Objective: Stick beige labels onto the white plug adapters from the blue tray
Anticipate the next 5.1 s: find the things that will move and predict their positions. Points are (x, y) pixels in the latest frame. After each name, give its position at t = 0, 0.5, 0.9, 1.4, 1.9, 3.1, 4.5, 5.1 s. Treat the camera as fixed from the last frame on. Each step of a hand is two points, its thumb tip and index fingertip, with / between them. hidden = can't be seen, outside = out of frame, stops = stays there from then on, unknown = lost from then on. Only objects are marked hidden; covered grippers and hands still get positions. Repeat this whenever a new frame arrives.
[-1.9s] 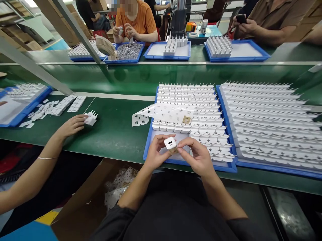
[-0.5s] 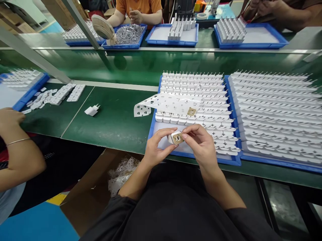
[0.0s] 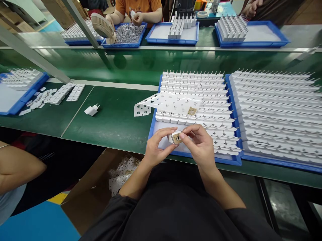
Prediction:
white plug adapter: (175, 138) (174, 138) (173, 138) (174, 134) (173, 134) (174, 136) (113, 119) (93, 110)
left hand: (177, 144)/(176, 131) (176, 143)/(175, 132) (175, 143)/(175, 132) (174, 142)/(168, 131) (177, 140)/(171, 134) (177, 141)/(172, 137) (115, 122)/(108, 117) (100, 110)/(90, 105)
right hand: (180, 133)/(183, 133) (179, 133)/(182, 133) (178, 131)/(180, 134) (170, 141)/(174, 128) (176, 135)/(176, 130) (174, 136)/(178, 132) (136, 171)/(131, 173) (146, 171)/(139, 172)

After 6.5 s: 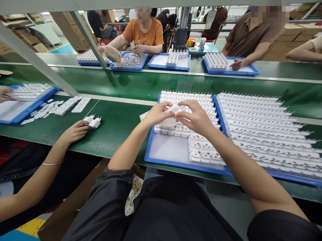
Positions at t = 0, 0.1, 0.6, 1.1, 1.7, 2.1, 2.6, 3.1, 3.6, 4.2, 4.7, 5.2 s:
white plug adapter: (157, 129) (157, 129) (157, 129) (157, 129) (157, 129) (156, 134) (167, 147) (167, 149) (167, 150) (168, 150) (167, 151) (164, 146)
beige label: hidden hidden (170, 159) hidden hidden hidden (167, 164) (172, 151) (170, 150) (170, 150) (169, 151) (165, 147)
white label backing sheet: (170, 114) (168, 114) (102, 172) (114, 190) hidden hidden hidden hidden hidden hidden hidden hidden
left hand: (176, 115)/(173, 110) (173, 115)/(172, 110) (93, 166)/(93, 158) (136, 181)/(132, 185) (160, 134)/(162, 124) (158, 136)/(156, 130) (161, 145)/(167, 143) (169, 155)/(169, 142) (172, 156)/(170, 142) (172, 156)/(171, 142) (172, 156)/(170, 142) (166, 153)/(163, 141)
right hand: (177, 116)/(177, 118) (175, 117)/(175, 119) (176, 159)/(173, 163) (180, 158)/(179, 159) (192, 158)/(192, 159) (186, 156)/(185, 158) (171, 157)/(172, 158) (176, 145)/(177, 144) (174, 143)/(175, 143) (174, 144)/(175, 142) (172, 145)/(174, 141) (166, 150)/(166, 142)

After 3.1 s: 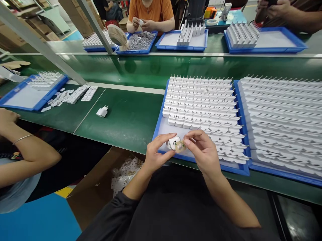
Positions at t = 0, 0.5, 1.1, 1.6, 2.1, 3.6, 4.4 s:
white plug adapter: (174, 143) (174, 144) (175, 144) (174, 145) (171, 140) (175, 141) (122, 127)
beige label: (180, 145) (177, 144) (177, 144) (176, 145) (171, 140) (175, 144) hidden
left hand: (176, 149)/(176, 135) (179, 151)/(177, 136) (179, 151)/(178, 136) (179, 150)/(178, 136) (173, 146)/(170, 134) (176, 146)/(174, 137) (125, 129)/(118, 124)
right hand: (184, 140)/(186, 138) (182, 137)/(183, 137) (181, 138)/(183, 135) (180, 139)/(182, 135) (172, 145)/(173, 135) (173, 141)/(176, 138) (135, 177)/(133, 176)

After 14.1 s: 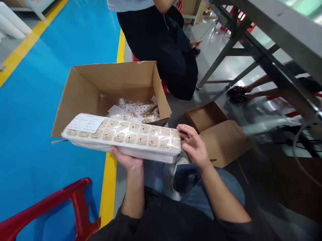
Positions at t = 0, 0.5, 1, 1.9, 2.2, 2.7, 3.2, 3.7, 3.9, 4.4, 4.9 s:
plastic-wrapped pack of label sheets: (123, 137) (125, 139) (124, 142) (124, 140) (124, 138) (113, 142) (106, 138) (109, 138) (107, 138) (97, 139) (88, 140)
left hand: (111, 145)/(118, 130) (103, 144)/(113, 127) (100, 146)/(113, 129) (105, 147)/(114, 129) (105, 145)/(114, 127) (95, 149)/(104, 127) (93, 149)/(99, 127) (97, 150)/(101, 128) (98, 150)/(103, 128) (83, 156)/(91, 131) (82, 160)/(82, 137)
right hand: (183, 144)/(182, 129) (179, 149)/(177, 136) (178, 162)/(174, 156) (187, 146)/(180, 140) (185, 147)/(176, 148) (173, 159)/(167, 142) (167, 158)/(172, 130) (162, 160)/(170, 130) (161, 158)/(169, 128) (161, 158)/(167, 133) (159, 162)/(165, 131)

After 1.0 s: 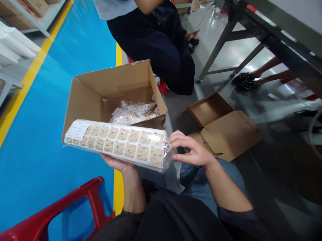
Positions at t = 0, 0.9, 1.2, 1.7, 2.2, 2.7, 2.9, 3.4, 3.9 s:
plastic-wrapped pack of label sheets: (118, 143) (119, 141) (119, 139) (109, 143) (103, 141) (107, 140) (104, 140) (96, 142) (88, 143)
left hand: (98, 148)/(110, 132) (103, 148)/(111, 131) (104, 147)/(111, 129) (94, 151)/(101, 130) (92, 151)/(96, 131) (96, 152)/(100, 131) (98, 152)/(102, 131) (84, 158)/(91, 134) (83, 161)/(84, 141)
right hand: (171, 158)/(167, 153) (182, 142)/(174, 137) (180, 143)/(170, 144) (169, 156)/(162, 139) (164, 155)/(165, 127) (159, 157)/(166, 127) (157, 155)/(164, 125) (158, 155)/(164, 130) (157, 159)/(162, 128)

